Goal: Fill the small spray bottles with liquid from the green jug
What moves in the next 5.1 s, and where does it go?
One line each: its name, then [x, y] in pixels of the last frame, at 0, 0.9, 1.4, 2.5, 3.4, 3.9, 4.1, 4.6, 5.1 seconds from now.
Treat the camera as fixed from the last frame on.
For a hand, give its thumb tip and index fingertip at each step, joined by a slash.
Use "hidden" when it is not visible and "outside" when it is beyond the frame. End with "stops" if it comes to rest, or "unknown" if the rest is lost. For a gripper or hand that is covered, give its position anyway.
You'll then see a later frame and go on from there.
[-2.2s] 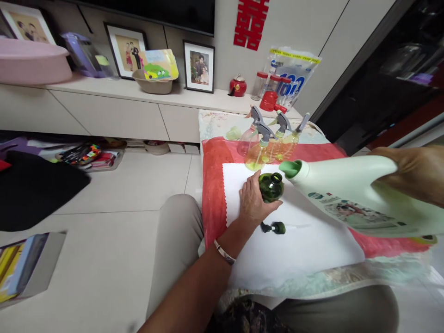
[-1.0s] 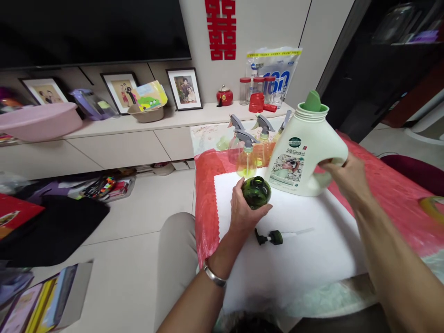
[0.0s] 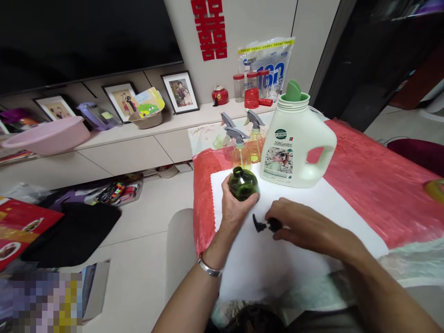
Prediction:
dark green round bottle: [255, 194] [270, 205] [267, 203] [262, 200] [262, 200] [261, 200] [261, 200] [261, 200] [252, 194]
dark green pump head with tube: [271, 224] [357, 158] [277, 176] [268, 179] [267, 181] [265, 181] [263, 180] [262, 180] [255, 173]
right hand: [278, 232]/[270, 223] [341, 171]/[353, 143] [275, 190]/[272, 176] [269, 192]/[268, 165] [270, 193]/[273, 157] [272, 192]/[273, 158] [270, 192]/[273, 158] [269, 193]/[271, 161] [269, 200]/[263, 171]

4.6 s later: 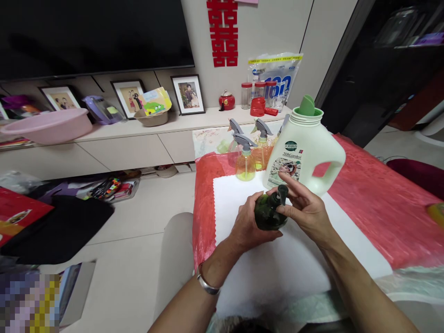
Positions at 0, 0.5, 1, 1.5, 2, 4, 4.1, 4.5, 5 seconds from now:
dark green round bottle: [269, 212] [263, 206] [273, 204] [282, 199] [294, 194] [344, 142] [348, 145] stops
dark green pump head with tube: [280, 194] [268, 184] [282, 179] [304, 171] [330, 164] [352, 130] stops
left hand: [281, 237]/[264, 193] [278, 227]/[254, 185] [282, 232]/[260, 188] [273, 220]/[274, 196] [266, 210]/[265, 201] [267, 203]/[265, 201] [268, 204]/[266, 202] [260, 199]/[256, 194] [263, 208]/[258, 202]
right hand: [276, 205]/[278, 172] [276, 212]/[269, 181] [272, 221]/[276, 175] [284, 213]/[286, 167] [298, 206]/[307, 160] [336, 145]/[355, 137] unknown

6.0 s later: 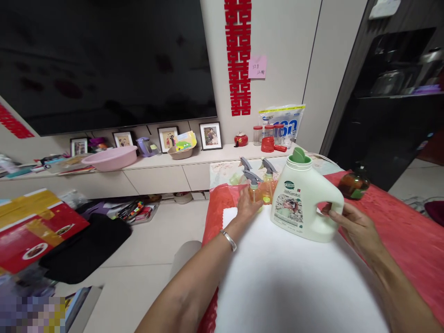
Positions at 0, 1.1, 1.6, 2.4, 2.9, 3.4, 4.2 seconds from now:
yellow spray bottle: [255, 196] [268, 235] [277, 248] [276, 249] [277, 249] [278, 249] [276, 246]
grey trigger spray head: [253, 178] [265, 211] [277, 221] [274, 226] [281, 224] [280, 227] hidden
left hand: [264, 202]/[252, 187] [280, 248]/[261, 219] [290, 262]/[272, 225] [289, 263]/[275, 227] [290, 264]/[273, 225] [291, 266]/[274, 227] [290, 265]/[271, 226]
right hand: [327, 211]/[323, 203] [308, 218]/[311, 215] [271, 235]/[283, 201] [274, 236]/[284, 198] [271, 240]/[281, 199] [273, 240]/[278, 201] unknown

